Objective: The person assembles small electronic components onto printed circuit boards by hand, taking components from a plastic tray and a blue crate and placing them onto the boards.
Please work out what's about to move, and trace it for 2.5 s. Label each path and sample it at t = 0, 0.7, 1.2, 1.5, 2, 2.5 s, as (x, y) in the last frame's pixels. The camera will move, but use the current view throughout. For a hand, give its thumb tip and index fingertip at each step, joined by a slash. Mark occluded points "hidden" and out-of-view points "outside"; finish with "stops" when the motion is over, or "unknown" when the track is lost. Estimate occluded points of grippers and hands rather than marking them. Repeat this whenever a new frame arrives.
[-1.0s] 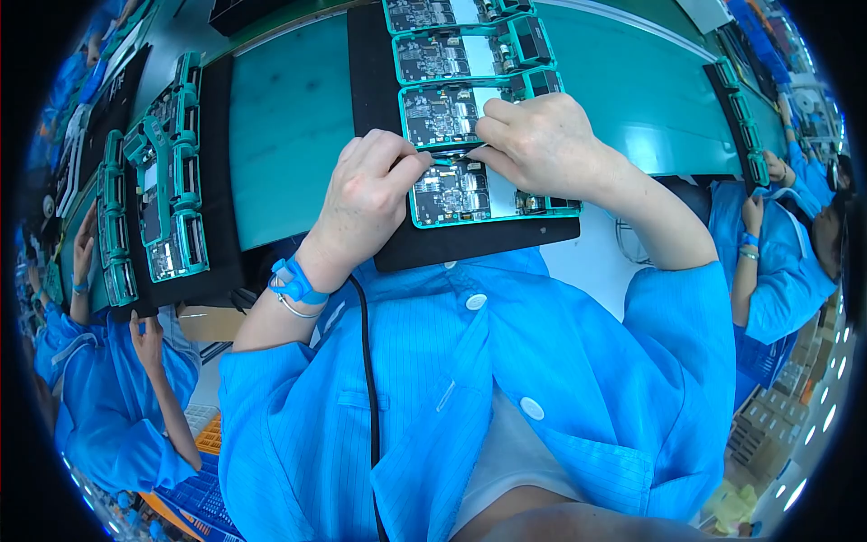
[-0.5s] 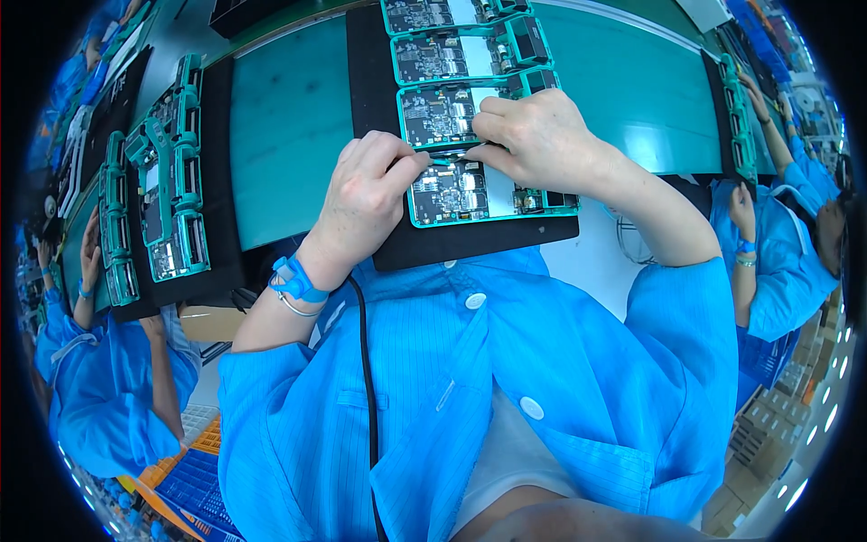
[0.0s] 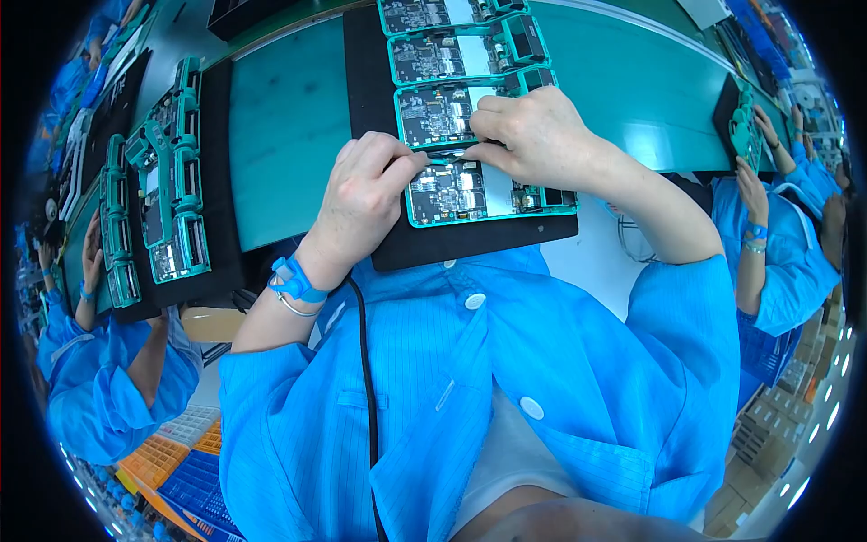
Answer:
metal tweezers: (461, 154) (460, 156) (487, 170) (485, 176) (492, 165) (618, 116)
small green plastic pry tool: (435, 161) (435, 166) (433, 186) (433, 186) (417, 181) (339, 150)
left hand: (405, 173)/(418, 162) (398, 178)/(422, 166) (400, 193)/(416, 187) (398, 196)/(414, 188) (390, 189)/(399, 183) (334, 163)/(338, 141)
right hand: (472, 152)/(494, 137) (477, 155)/(489, 139) (496, 173)/(509, 156) (495, 179)/(510, 166) (494, 171)/(517, 157) (597, 125)/(598, 108)

